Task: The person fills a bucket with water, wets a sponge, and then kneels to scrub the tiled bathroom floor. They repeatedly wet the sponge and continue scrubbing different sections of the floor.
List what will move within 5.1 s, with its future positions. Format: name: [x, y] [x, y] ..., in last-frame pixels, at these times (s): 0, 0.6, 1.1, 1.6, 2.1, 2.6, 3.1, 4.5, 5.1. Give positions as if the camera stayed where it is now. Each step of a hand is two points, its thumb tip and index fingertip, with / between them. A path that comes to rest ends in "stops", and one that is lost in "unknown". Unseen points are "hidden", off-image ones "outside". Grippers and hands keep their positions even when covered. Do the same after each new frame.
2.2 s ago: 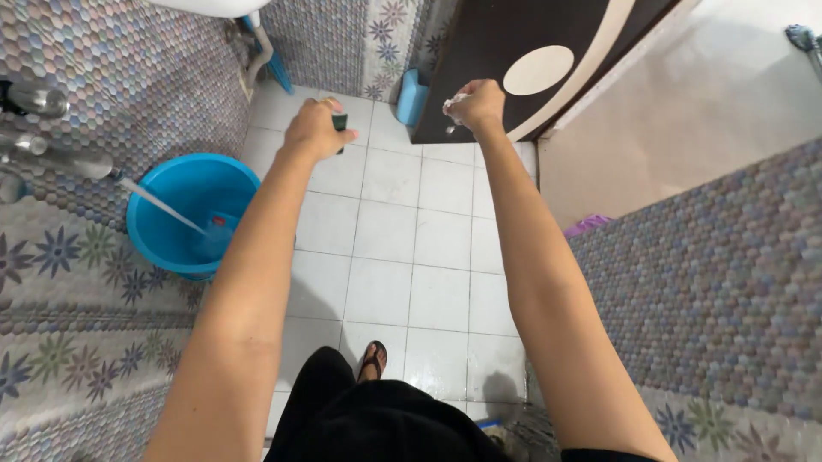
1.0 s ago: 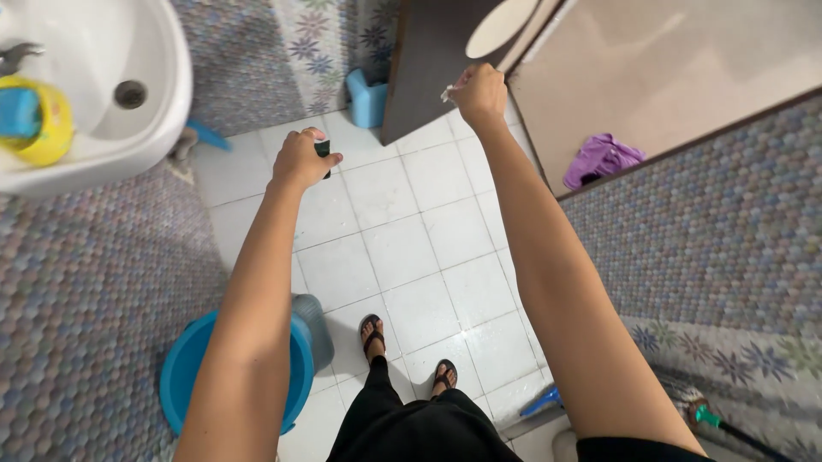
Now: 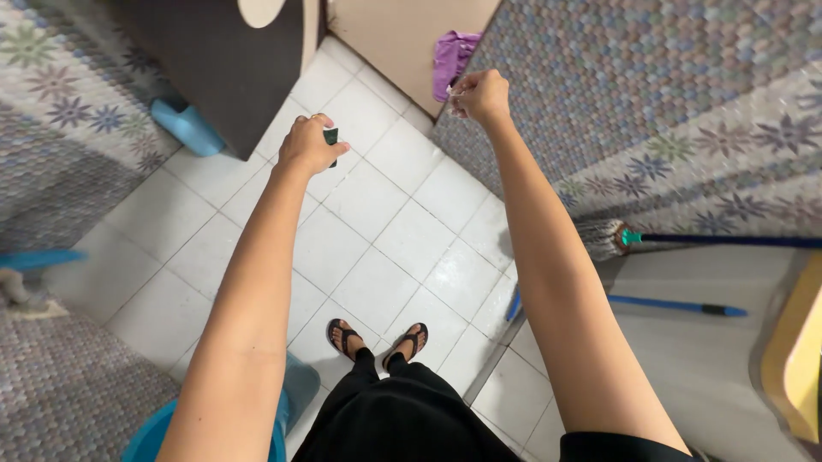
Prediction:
dark green scrub sponge: [330, 142] [466, 147] [564, 157] [588, 188] [607, 342] [548, 436] outside [261, 424] [295, 393]
left hand: [345, 149]/[328, 127] [479, 153]/[466, 133] [564, 163]/[570, 144] [585, 189]/[601, 181] [606, 338]/[624, 343] [546, 429]/[563, 443] outside [259, 417]/[263, 418] [269, 399]/[269, 395]
right hand: [455, 99]/[457, 95] [569, 148]/[559, 142] [677, 178]/[670, 175] [647, 272]/[649, 262] [608, 459]/[611, 453] outside outside outside outside

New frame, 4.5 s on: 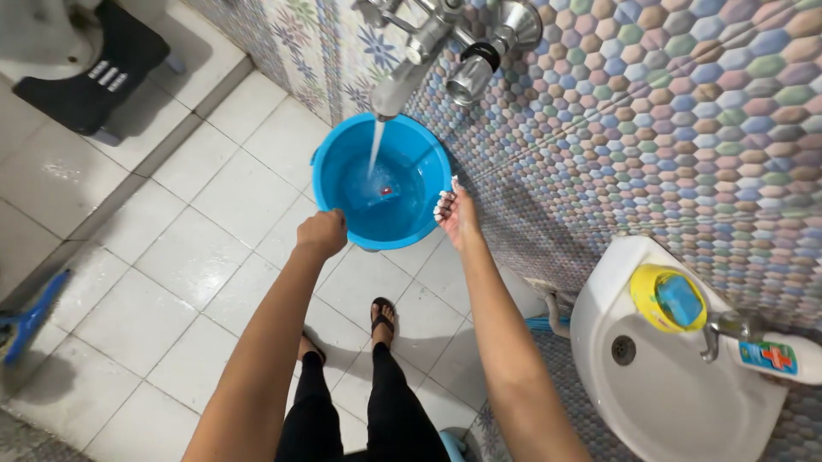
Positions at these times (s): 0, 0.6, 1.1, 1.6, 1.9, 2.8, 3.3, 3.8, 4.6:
dark green scrub sponge: [339, 221] [331, 219] [328, 210] [332, 211] [334, 211] [136, 196] [142, 205] [146, 214] [215, 193]
blue plastic mug: [378, 187] [378, 187] [378, 187] [371, 193] [375, 195] [188, 171] [150, 184] [195, 172] [354, 155]
left hand: [341, 228]/[339, 225] [356, 215]/[357, 218] [353, 210]/[351, 206] [364, 199]/[355, 197] [362, 189]/[352, 191] [180, 144]/[177, 156] [146, 149]/[141, 154] [166, 146]/[171, 163] [212, 192]/[204, 181]
right hand: [455, 179]/[449, 199] [440, 172]/[436, 181] [437, 173]/[432, 177] [433, 176]/[427, 181] [425, 179]/[421, 188] [283, 156]/[281, 156] [252, 168]/[249, 167] [240, 178]/[243, 180] [357, 177]/[371, 173]

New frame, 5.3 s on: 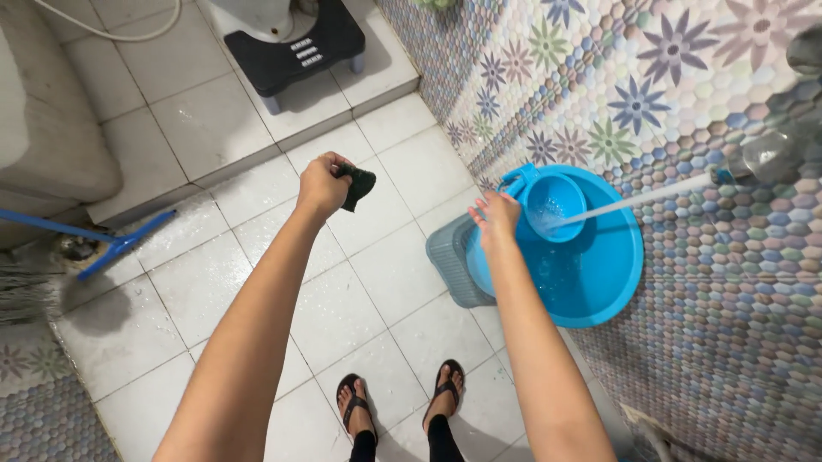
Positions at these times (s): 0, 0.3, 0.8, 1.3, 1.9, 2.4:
dark green scrub sponge: [356, 185] [341, 187] [344, 116] [371, 119] [374, 185] [395, 204]
left hand: [347, 181]/[351, 172] [327, 180]/[334, 171] [223, 126]/[207, 118] [274, 116]/[266, 126] [307, 182]/[304, 179] [330, 234]/[319, 218]
right hand: [486, 193]/[491, 190] [356, 191]/[363, 169] [344, 107]/[349, 104] [361, 117]/[367, 111] [378, 187]/[373, 181] [397, 204]/[394, 198]

